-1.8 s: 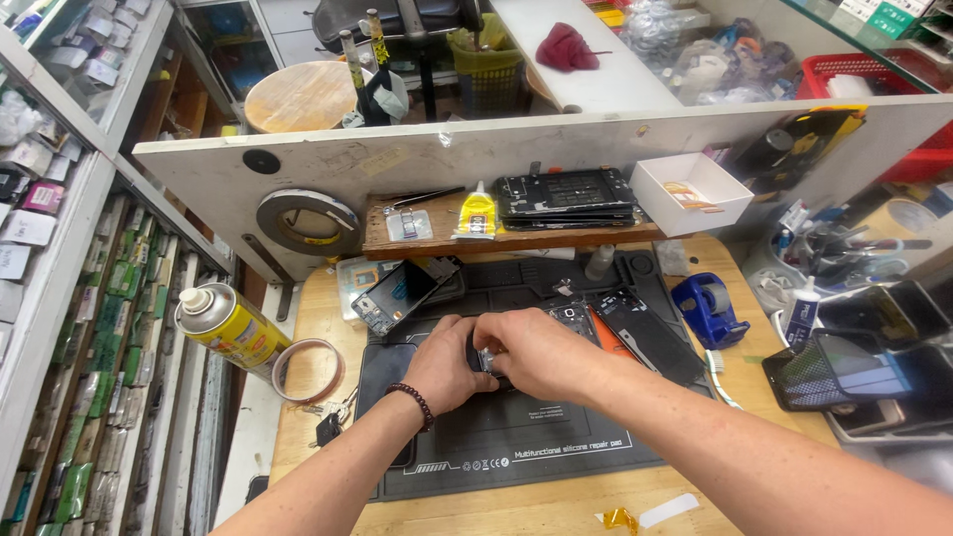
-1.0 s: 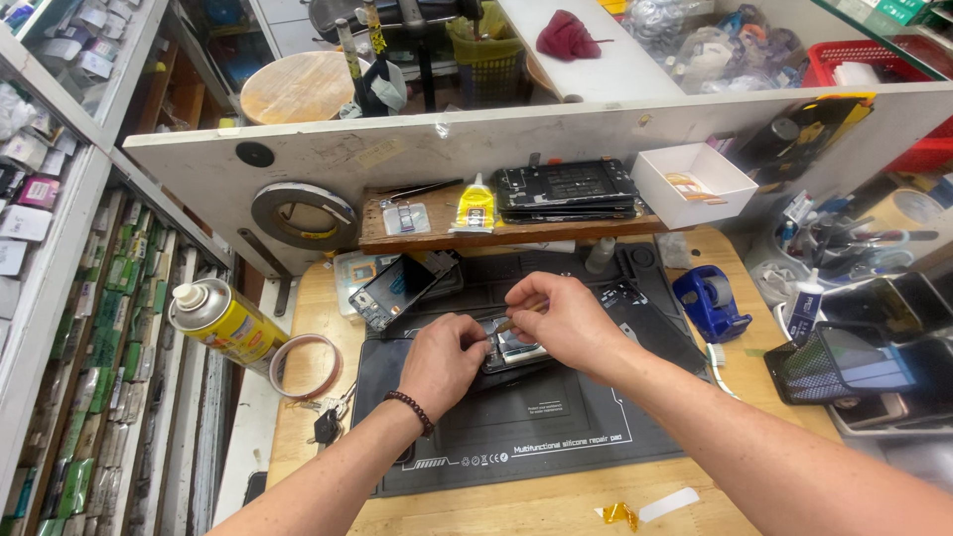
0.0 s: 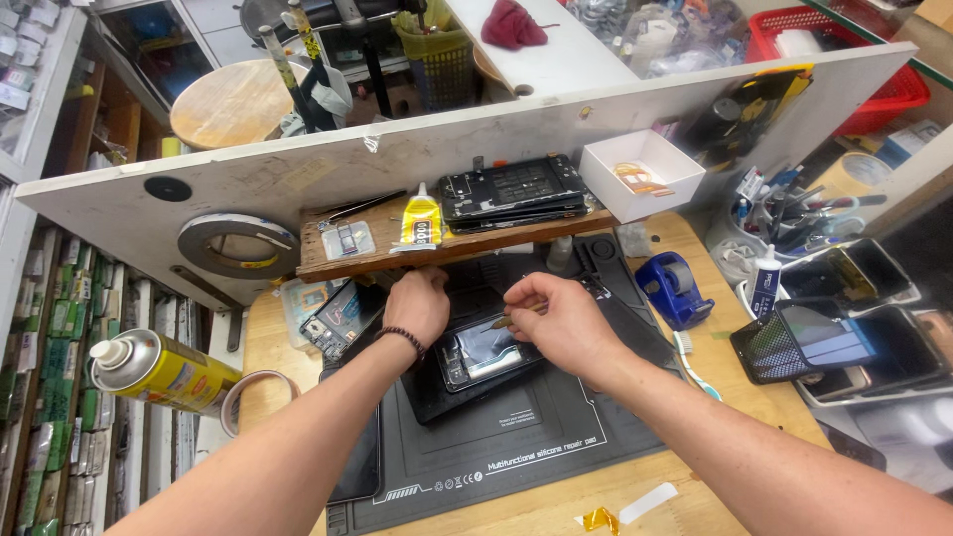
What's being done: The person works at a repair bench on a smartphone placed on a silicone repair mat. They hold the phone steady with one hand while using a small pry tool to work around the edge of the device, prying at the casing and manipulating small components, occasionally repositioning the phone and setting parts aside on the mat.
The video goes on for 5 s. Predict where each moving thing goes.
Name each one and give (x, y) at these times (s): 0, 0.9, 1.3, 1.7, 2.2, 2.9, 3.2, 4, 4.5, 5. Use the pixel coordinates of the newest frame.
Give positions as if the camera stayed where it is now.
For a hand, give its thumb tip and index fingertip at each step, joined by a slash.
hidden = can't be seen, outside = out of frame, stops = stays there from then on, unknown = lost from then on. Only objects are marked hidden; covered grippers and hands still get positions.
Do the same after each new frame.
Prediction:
small gold screwdriver: (520, 311) (487, 334) hidden hidden hidden hidden hidden (517, 324) (567, 420) (572, 407)
left hand: (437, 281)/(446, 277) (472, 389)/(446, 322) (470, 389)/(452, 322) (472, 388)/(454, 328) (474, 386)/(455, 337) (471, 388)/(455, 331) (473, 390)/(451, 327) (438, 329)/(436, 329) (450, 289)/(451, 286) (437, 286)/(439, 280)
right hand: (513, 314)/(506, 305) (493, 344)/(478, 331) (454, 336)/(459, 327) (452, 332)/(456, 327) (454, 348)/(428, 350) (460, 339)/(448, 334) (478, 333)/(449, 327) (527, 302)/(520, 297) (561, 390)/(557, 397) (561, 393)/(562, 370)

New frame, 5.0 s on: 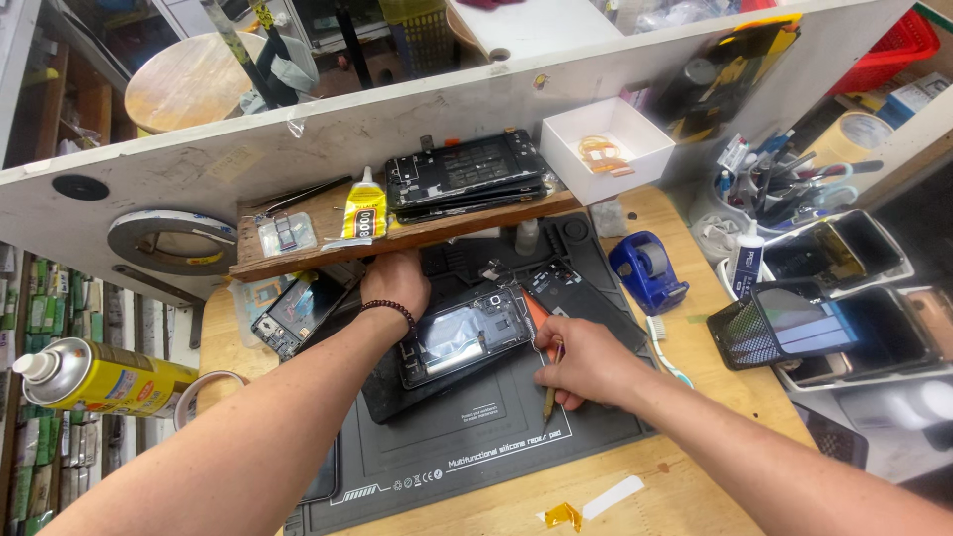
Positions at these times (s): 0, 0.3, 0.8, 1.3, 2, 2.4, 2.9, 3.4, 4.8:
small gold screwdriver: (551, 392) (547, 396) (562, 250) (538, 256) (533, 258) (533, 256) (530, 257) (531, 256) hidden
left hand: (414, 269)/(417, 263) (433, 291)/(433, 286) (455, 370)/(426, 324) stops
right hand: (539, 378)/(541, 353) (534, 372)/(540, 333) (547, 246)/(555, 248) (523, 264)/(528, 244) (517, 267)/(520, 247) (518, 265)/(521, 245) (516, 267)/(517, 249) (518, 266)/(519, 247) (496, 265)/(498, 250)

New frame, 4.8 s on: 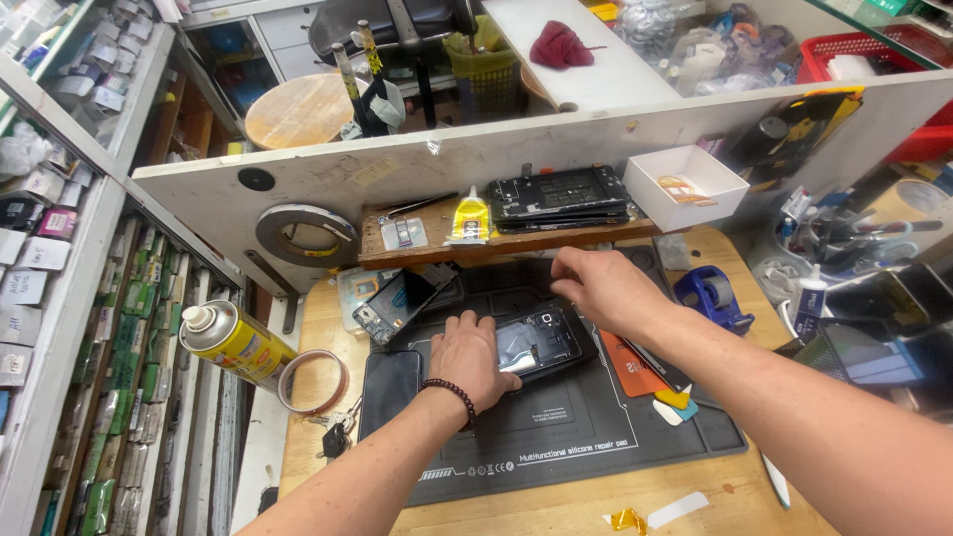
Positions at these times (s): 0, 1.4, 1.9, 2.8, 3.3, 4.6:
small gold screwdriver: hidden hidden (586, 276) (608, 381) (601, 350) (591, 370)
right hand: (559, 289)/(561, 276) (562, 286)/(551, 277) (584, 285)/(565, 269) (607, 363)/(603, 316) (606, 364)/(595, 310) (583, 371)/(586, 326)

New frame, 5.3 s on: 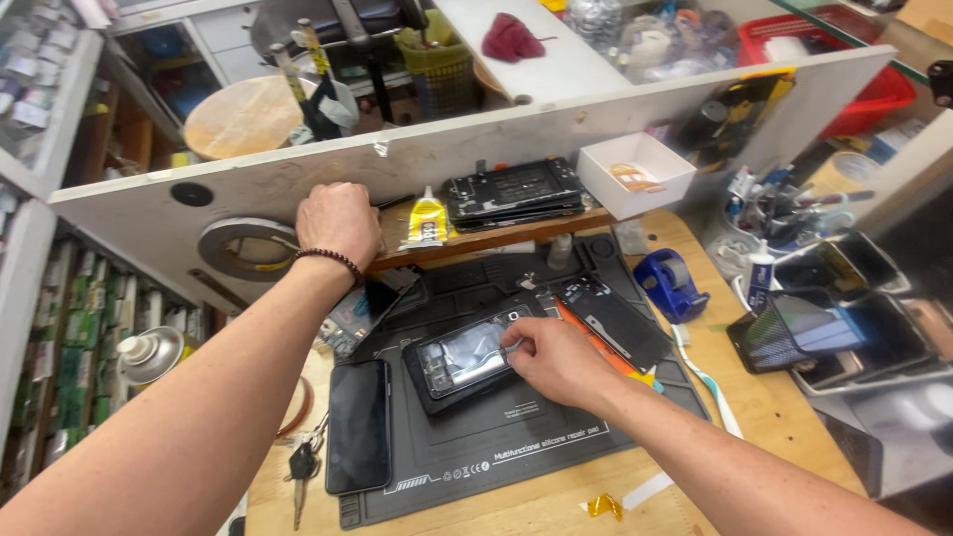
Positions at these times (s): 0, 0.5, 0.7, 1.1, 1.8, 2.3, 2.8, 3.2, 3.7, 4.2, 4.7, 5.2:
opened black smartphone: (474, 354) (474, 354) (474, 354) (474, 354) (474, 354) (474, 354) (474, 354) (474, 354) (493, 343) (488, 342) stops
black curved tweezers: (390, 203) (436, 261) (462, 294) (430, 369) (418, 364) (426, 352) (482, 324) (509, 350) hidden hidden hidden hidden
bunch of keys with black fob: (304, 463) (304, 463) (304, 463) (311, 458) (311, 410) (255, 261) stops
left hand: (374, 208)/(363, 209) (395, 195)/(397, 199) (446, 312)/(442, 306) (318, 430)/(288, 426) (300, 399)/(289, 392) (241, 261)/(234, 249) (359, 295)/(360, 305) (491, 331)/(490, 334) (498, 377)/(472, 319) (497, 378)/(468, 321) (429, 321)/(409, 299) (471, 393)/(449, 308)
right hand: (517, 358)/(510, 346) (495, 275)/(482, 303) (487, 252)/(464, 299) (452, 365)/(443, 371) (449, 366)/(437, 371) (450, 356)/(437, 359) (523, 340)/(510, 334) (538, 363)/(523, 360) (548, 362)/(544, 361) (542, 367)/(540, 359) (535, 364)/(535, 358) (528, 373)/(530, 368)

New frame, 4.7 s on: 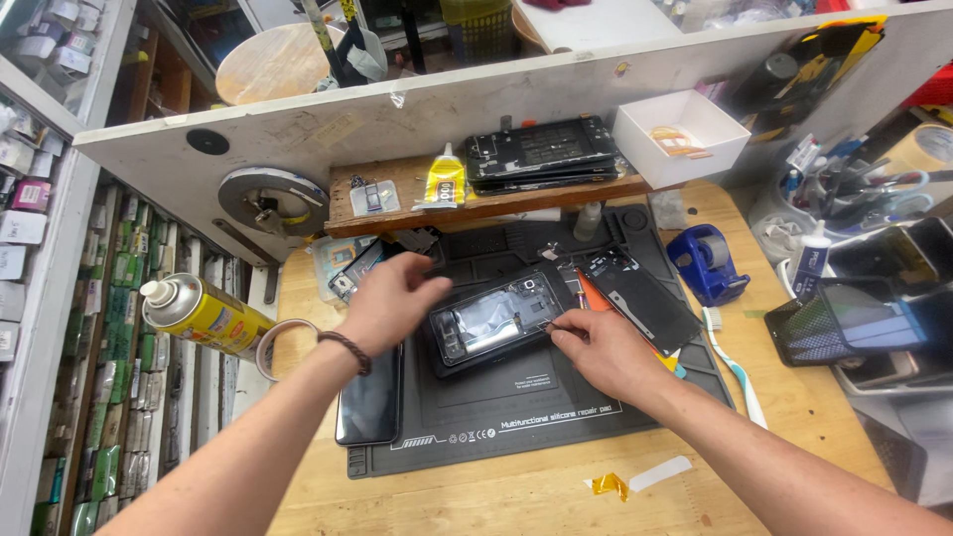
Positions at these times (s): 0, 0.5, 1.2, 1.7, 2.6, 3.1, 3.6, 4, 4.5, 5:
left hand: (446, 286)/(428, 262) (484, 361)/(468, 274) (506, 357)/(487, 290) stops

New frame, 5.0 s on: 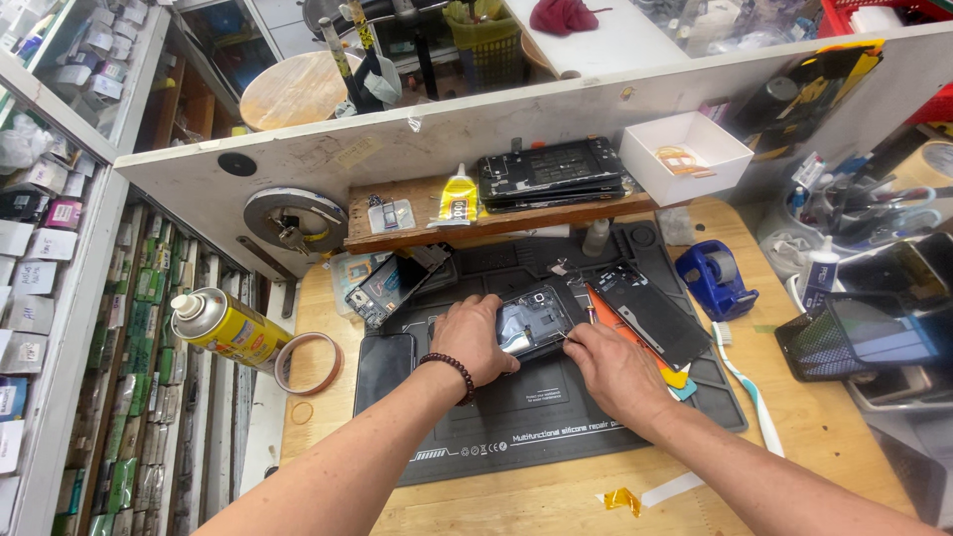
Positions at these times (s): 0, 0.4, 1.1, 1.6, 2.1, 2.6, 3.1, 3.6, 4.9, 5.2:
small gold screwdriver: hidden (598, 361) (598, 361) (598, 361) (598, 361) (598, 361) (599, 326) (595, 257) (590, 255) (587, 255)
left hand: (515, 371)/(498, 305) (517, 370)/(500, 308) (516, 372)/(498, 306) (517, 373)/(499, 308) (514, 369)/(496, 284) (459, 339)/(451, 342) (433, 370)/(410, 361) (503, 366)/(476, 303) (523, 362)/(497, 307) (523, 363)/(494, 305)
right hand: (567, 348)/(576, 346) (577, 300)/(580, 301) (569, 303)/(565, 294) (576, 309)/(567, 299) (581, 299)/(582, 294) (600, 320)/(599, 307) (600, 334)/(609, 339) (587, 269)/(599, 229) (581, 268)/(586, 230) (580, 269)/(584, 231)

